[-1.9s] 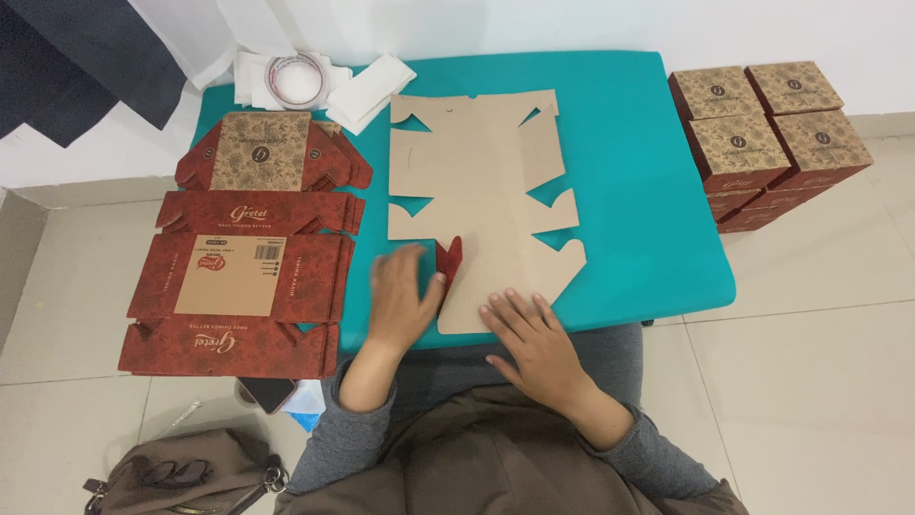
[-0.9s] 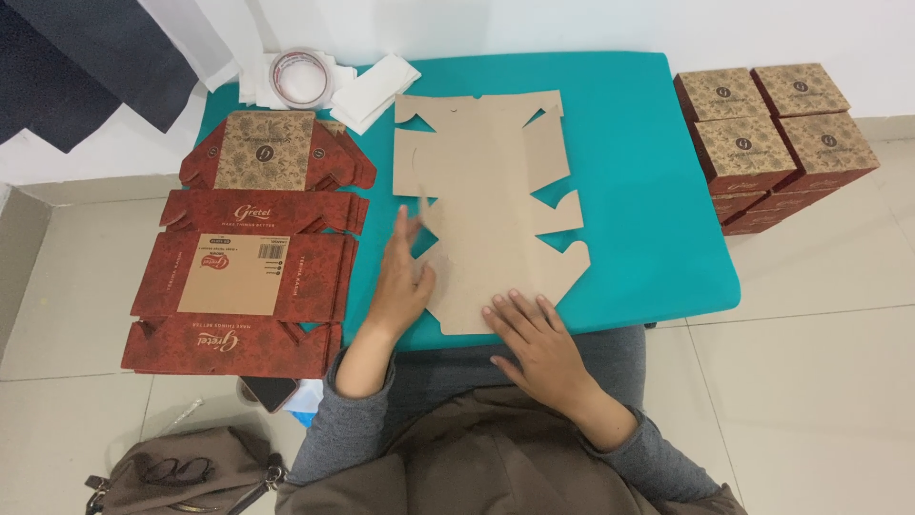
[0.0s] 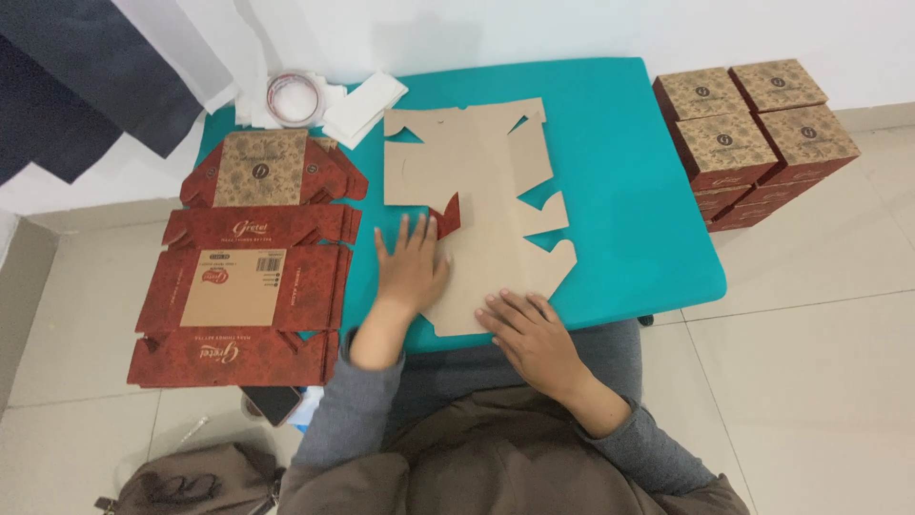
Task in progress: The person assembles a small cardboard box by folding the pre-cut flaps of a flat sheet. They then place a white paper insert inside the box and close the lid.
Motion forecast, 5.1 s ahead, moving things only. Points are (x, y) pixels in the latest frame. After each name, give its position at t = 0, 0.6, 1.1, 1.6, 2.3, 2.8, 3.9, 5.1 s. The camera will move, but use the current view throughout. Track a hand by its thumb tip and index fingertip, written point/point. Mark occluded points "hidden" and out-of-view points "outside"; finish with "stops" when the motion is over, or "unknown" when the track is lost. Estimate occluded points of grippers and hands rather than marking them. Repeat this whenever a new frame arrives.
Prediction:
red and tan folding cardboard box: (476, 216) (488, 208) (485, 202) (482, 198) (480, 203) (535, 273) (486, 254) (487, 257)
left hand: (446, 257)/(434, 222) (479, 311)/(478, 283) (492, 305)/(479, 250) (491, 339)/(490, 299) (488, 329)/(493, 316) (482, 312)/(484, 284) (506, 316)/(501, 270) (513, 326)/(515, 287)
right hand: (493, 339)/(476, 314) (535, 301)/(532, 287) (487, 343)/(490, 303) (487, 350)/(490, 302) (510, 321)/(496, 310) (694, 275)/(680, 276) (529, 324)/(515, 270) (547, 314)/(560, 250)

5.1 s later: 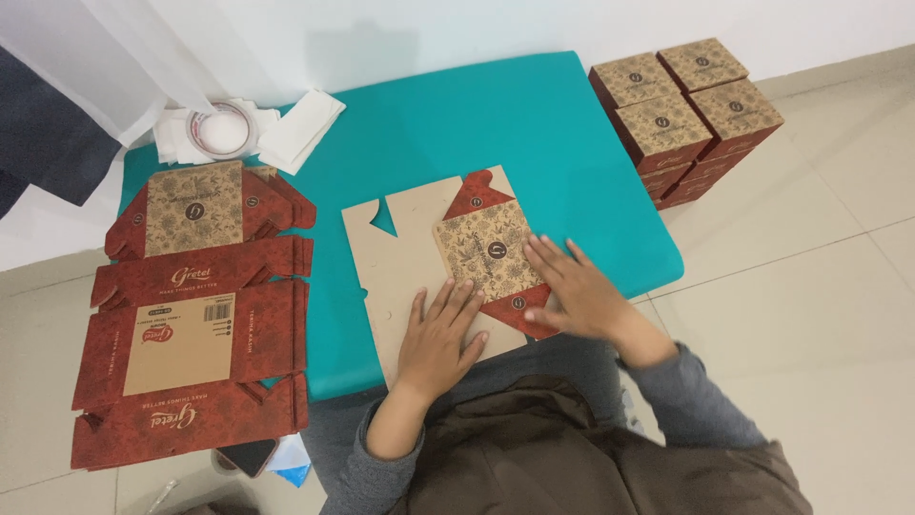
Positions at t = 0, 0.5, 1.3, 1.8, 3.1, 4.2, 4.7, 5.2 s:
red and tan folding cardboard box: (450, 269) (448, 273) (470, 243) (425, 263) (421, 270) (456, 240) (426, 205) (422, 212)
left hand: (486, 335)/(483, 295) (487, 336)/(465, 276) (486, 325)/(470, 282) (339, 321)/(329, 289) (381, 321)/(360, 279) (380, 273)/(373, 236) (385, 293)/(369, 266) (375, 291)/(345, 255)
right hand: (518, 318)/(522, 251) (504, 329)/(526, 272) (582, 259)/(554, 269) (447, 349)/(436, 293) (486, 378)/(480, 305) (550, 218)/(541, 181) (495, 135)/(505, 99) (513, 267)/(521, 224)

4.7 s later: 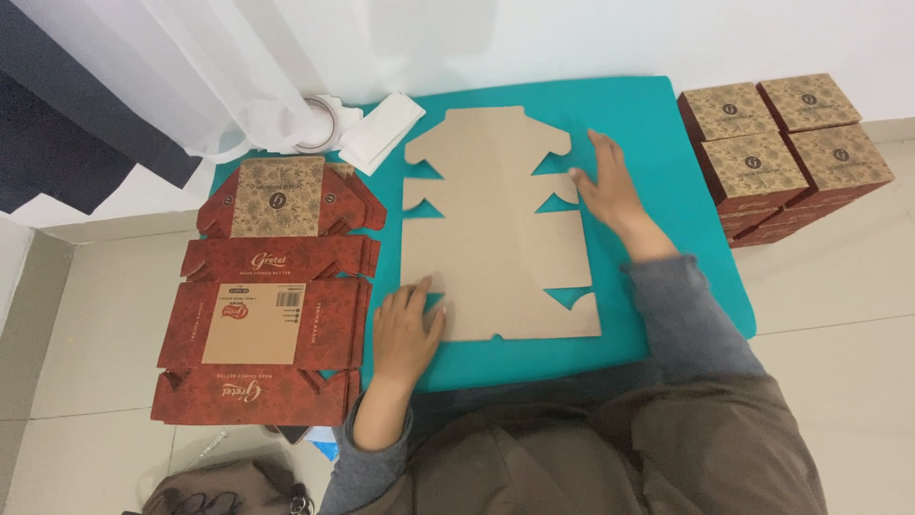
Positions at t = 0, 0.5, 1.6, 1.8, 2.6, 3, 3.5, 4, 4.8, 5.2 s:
red and tan folding cardboard box: (493, 229) (490, 237) (490, 235) (490, 241) (474, 252) (476, 254) (460, 257) stops
left hand: (442, 309)/(430, 280) (434, 308)/(411, 269) (433, 340)/(409, 296) (456, 372)/(434, 309) (433, 330)/(411, 300) (413, 326)/(419, 300) (517, 307)/(500, 261) (504, 308)/(500, 256) (507, 311)/(512, 257) (468, 319)/(462, 256)
right hand: (574, 167)/(590, 132) (572, 305)/(587, 263) (574, 336)/(591, 289) (571, 333)/(583, 285) (553, 313)/(561, 277) (540, 289)/(542, 268) (524, 317)/(523, 288) (525, 338)/(523, 308) (521, 297)/(516, 271) (521, 301)/(517, 298)

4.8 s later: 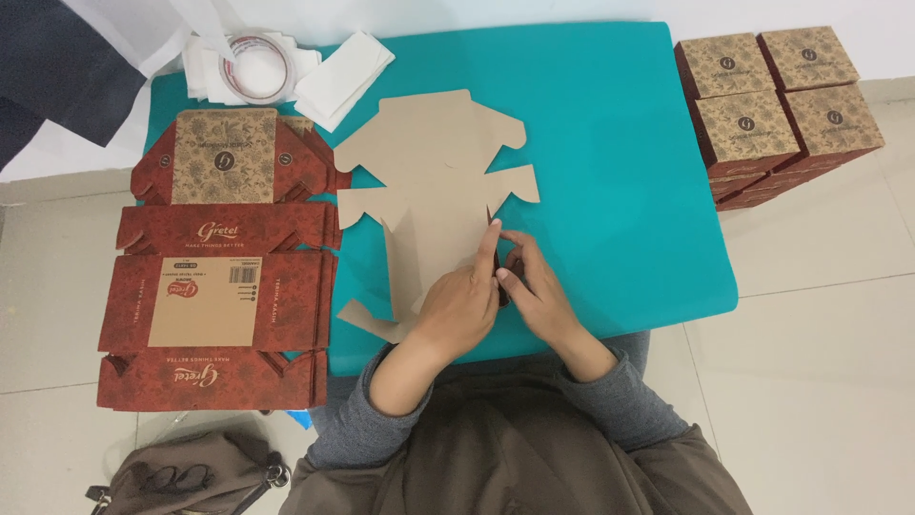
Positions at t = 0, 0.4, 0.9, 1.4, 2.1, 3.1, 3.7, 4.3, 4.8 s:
red and tan folding cardboard box: (436, 219) (441, 215) (449, 214) (477, 212) (477, 217) (462, 232) (493, 226) (481, 200) (485, 194)
left hand: (489, 282)/(495, 222) (446, 293)/(439, 223) (350, 267)/(329, 217) (469, 275)/(443, 204) (474, 280)/(476, 241) (439, 283)/(434, 246) (482, 347)/(477, 313) (417, 281)/(420, 251) (440, 280)/(453, 269)
right hand: (503, 265)/(499, 236) (504, 270)/(500, 266) (531, 297)/(519, 295) (507, 352)/(494, 317) (523, 300)/(529, 279) (465, 345)/(452, 302) (577, 269)/(578, 280) (526, 306)/(509, 275) (565, 257)/(558, 252)

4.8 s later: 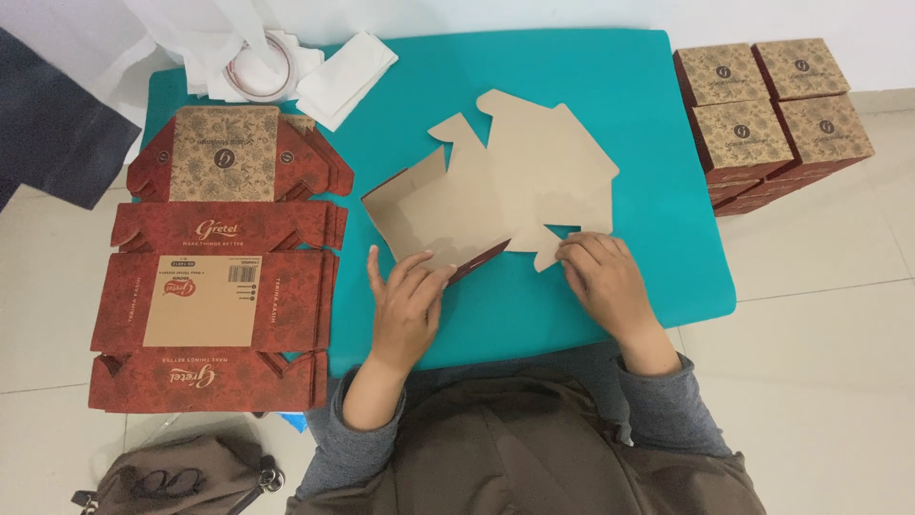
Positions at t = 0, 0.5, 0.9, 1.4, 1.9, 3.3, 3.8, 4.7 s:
red and tan folding cardboard box: (486, 197) (493, 207) (489, 207) (486, 204) (485, 203) (462, 225) (479, 219) (481, 218)
left hand: (440, 282)/(454, 271) (436, 278)/(453, 270) (439, 277)/(455, 269) (437, 274)/(453, 267) (440, 276)/(455, 268) (370, 279)/(398, 264) (439, 314)/(455, 288) (467, 285)/(474, 274)
right hand: (564, 261)/(558, 256) (503, 261)/(502, 258) (479, 265)/(475, 261) (502, 262)/(489, 252) (489, 265)/(476, 256) (493, 307)/(485, 287) (510, 310)/(486, 290) (511, 308)/(488, 291)

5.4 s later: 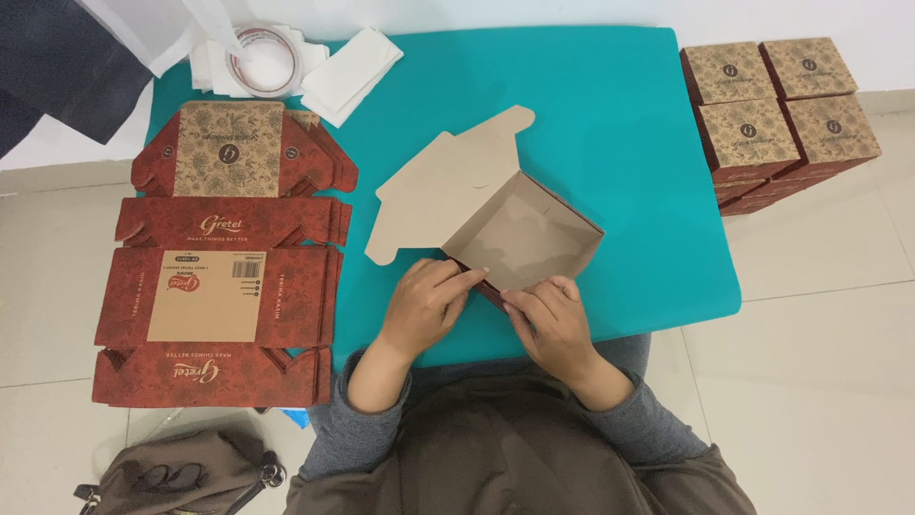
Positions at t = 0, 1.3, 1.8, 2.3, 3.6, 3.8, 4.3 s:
left hand: (467, 282)/(483, 278) (478, 281)/(491, 281) (477, 282)/(492, 281) (482, 283)/(499, 275) (439, 309)/(452, 306) (425, 304)/(438, 304) (409, 271)/(423, 271)
right hand: (508, 305)/(502, 294) (511, 305)/(512, 306) (511, 304)/(512, 304) (508, 299)/(508, 300) (527, 272)/(533, 246) (516, 272)/(519, 264) (564, 241)/(549, 265)

